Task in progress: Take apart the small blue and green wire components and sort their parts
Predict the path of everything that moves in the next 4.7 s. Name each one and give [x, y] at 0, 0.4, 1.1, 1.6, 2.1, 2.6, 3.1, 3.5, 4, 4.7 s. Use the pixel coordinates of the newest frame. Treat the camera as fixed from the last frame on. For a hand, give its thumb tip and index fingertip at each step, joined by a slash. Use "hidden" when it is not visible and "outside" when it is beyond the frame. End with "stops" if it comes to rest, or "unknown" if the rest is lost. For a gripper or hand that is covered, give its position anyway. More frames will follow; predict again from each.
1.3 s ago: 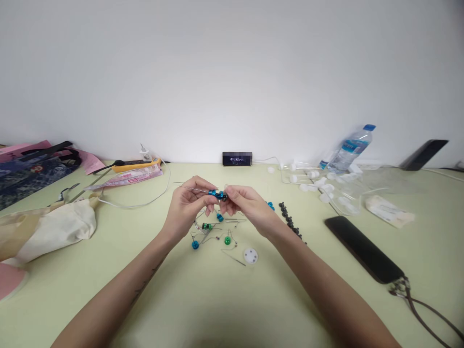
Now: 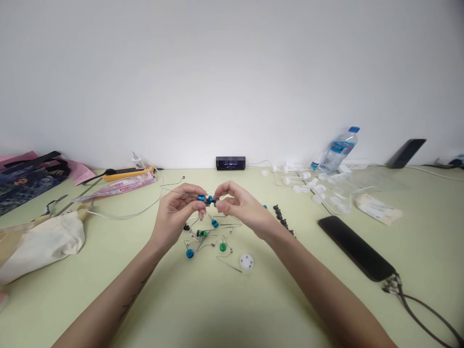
blue wire component: [205, 199] [204, 202] [201, 198] [204, 200] [206, 202] [207, 205] [199, 194] [180, 196] [181, 215] [186, 216]
black thumb screw: [215, 201] [216, 204] [214, 201] [217, 202] [219, 204] [218, 205] [223, 193] [270, 234] [310, 269] hidden
left hand: [206, 202]/[205, 197] [206, 204]/[205, 198] [203, 201]/[202, 194] [205, 202]/[204, 197] [207, 204]/[207, 199] [206, 206]/[207, 202] [201, 193]/[199, 190] [183, 195]/[184, 196] [183, 215]/[184, 213] [164, 207]/[166, 205]
right hand: [216, 201]/[215, 198] [218, 195]/[214, 203] [216, 200]/[213, 199] [222, 186]/[212, 213] [227, 183]/[216, 220] [220, 190]/[215, 215] [226, 188]/[224, 187] [305, 227]/[291, 214] [315, 275]/[305, 268] [294, 259]/[288, 251]

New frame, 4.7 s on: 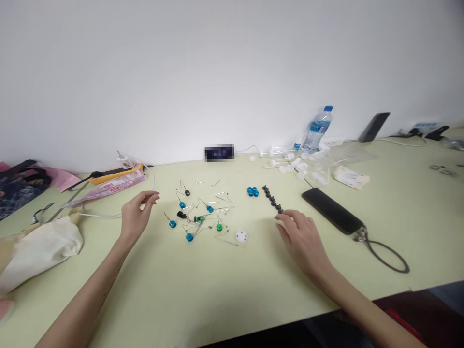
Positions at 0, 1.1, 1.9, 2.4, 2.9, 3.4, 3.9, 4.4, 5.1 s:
green wire component: [200, 218] hidden [194, 201] [205, 191] [204, 188] [209, 190] [210, 193] [206, 189] [204, 188]
black thumb screw: [195, 219] hidden hidden [212, 191] [213, 189] [214, 188] [215, 192] [216, 188] [215, 187]
green wire component: [219, 227] [218, 218] [213, 211] stops
left hand: [158, 198]/[160, 196] [193, 218]/[200, 218] [202, 198]/[197, 198] [213, 196]/[210, 189] [202, 187]/[201, 185] [208, 191]/[204, 187] [211, 196]/[207, 190] [209, 196]/[205, 190] [208, 194]/[203, 188]
right hand: [281, 225]/[275, 220] [223, 217]/[217, 218] [218, 211]/[219, 215] [209, 180]/[216, 200] [206, 191]/[210, 194] [215, 188]/[216, 183] [217, 185]/[219, 199] [215, 199]/[216, 180] [217, 196]/[216, 180]

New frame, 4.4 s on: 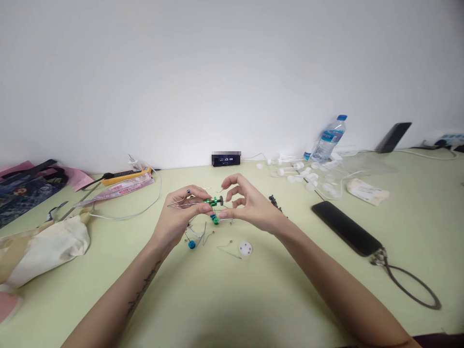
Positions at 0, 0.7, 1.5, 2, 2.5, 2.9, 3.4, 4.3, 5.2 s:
green wire component: [211, 201] [209, 200] [210, 202] [209, 200] [211, 201] [196, 191] [199, 199] [200, 215] [200, 215]
black thumb screw: [220, 200] [220, 199] [222, 200] [219, 200] [218, 202] [218, 194] [270, 184] [267, 192] [267, 192]
left hand: [213, 208]/[209, 202] [212, 206]/[208, 200] [214, 206]/[210, 201] [208, 195]/[207, 200] [213, 205]/[208, 201] [193, 186]/[194, 188] [198, 203]/[197, 198] [195, 212]/[199, 212] [171, 190]/[172, 192]
right hand: [219, 212]/[221, 191] [221, 209]/[222, 191] [220, 204]/[221, 188] [219, 205]/[219, 205] [220, 196]/[219, 206] [228, 200]/[212, 199] [271, 185]/[267, 186] [260, 182]/[255, 181] [201, 233]/[196, 235]

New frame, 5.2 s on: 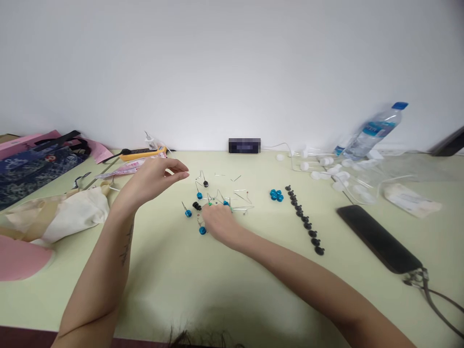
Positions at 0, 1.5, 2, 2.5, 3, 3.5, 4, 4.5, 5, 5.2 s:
black wire component: [198, 207] [235, 196] [225, 185] [224, 181] [228, 185] stops
black thumb screw: [195, 204] [245, 194] [232, 185] [234, 183] [238, 186] [236, 185] [235, 185] [239, 189] [237, 185] [238, 188]
left hand: [189, 173]/[189, 175] [238, 203]/[240, 194] [233, 190]/[232, 182] [229, 183]/[226, 177] stops
right hand: [214, 220]/[208, 221] [241, 180]/[250, 201] [239, 181]/[237, 190] [236, 191]/[237, 174] [246, 174]/[236, 196] [237, 192]/[234, 183] [239, 188]/[236, 180] [243, 178]/[235, 197] [239, 186]/[234, 189] [243, 179]/[237, 178]

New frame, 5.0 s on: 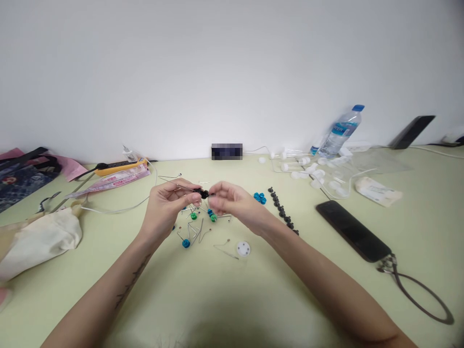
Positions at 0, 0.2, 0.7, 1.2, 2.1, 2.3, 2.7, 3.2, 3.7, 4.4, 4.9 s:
black wire component: [203, 193] [204, 194] [202, 193] [201, 192] [205, 221] [197, 229] [205, 247] [228, 255] [225, 248] [234, 246] [234, 248]
black thumb screw: [210, 194] [213, 197] [216, 199] [212, 195] [268, 185] stops
silver hex key: hidden hidden hidden hidden [224, 221] [224, 221] [224, 221] [224, 217] [224, 213] [244, 245] [243, 247]
left hand: [202, 195]/[200, 189] [203, 196]/[200, 189] [199, 189]/[199, 189] [199, 189]/[197, 188] [202, 220]/[207, 213] [194, 229]/[200, 223] [204, 250]/[208, 244] [227, 254]/[234, 249] [228, 251]/[229, 246] [238, 250]/[235, 244] [235, 246]/[242, 246]
right hand: [211, 195]/[209, 198] [216, 187]/[213, 187] [211, 200]/[204, 208] [211, 196]/[209, 202] [269, 179]/[269, 180] [247, 205]/[244, 208] [239, 214]/[234, 215] [227, 216]/[220, 218] [230, 213]/[230, 214] [251, 244]/[248, 250] [250, 247]/[246, 252]

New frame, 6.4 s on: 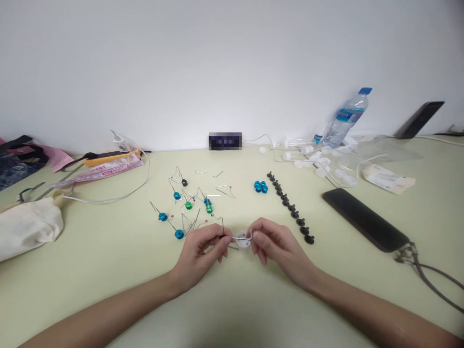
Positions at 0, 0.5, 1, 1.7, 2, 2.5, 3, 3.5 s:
silver hex key: [242, 239] [240, 237] [240, 243] [239, 247] [246, 251] [244, 247] [238, 245] [240, 244]
left hand: [229, 239]/[232, 246] [226, 237]/[231, 242] [234, 236]/[236, 251] [235, 242]/[237, 254] [232, 247]/[236, 255] [232, 241]/[235, 251] [232, 240]/[236, 248] [232, 240]/[235, 245]
right hand: [254, 231]/[253, 246] [257, 232]/[245, 248] [255, 251]/[243, 246] [249, 251]/[239, 249] [255, 228]/[249, 263] [249, 248]/[240, 237] [246, 253]/[241, 257] [245, 244]/[253, 257]

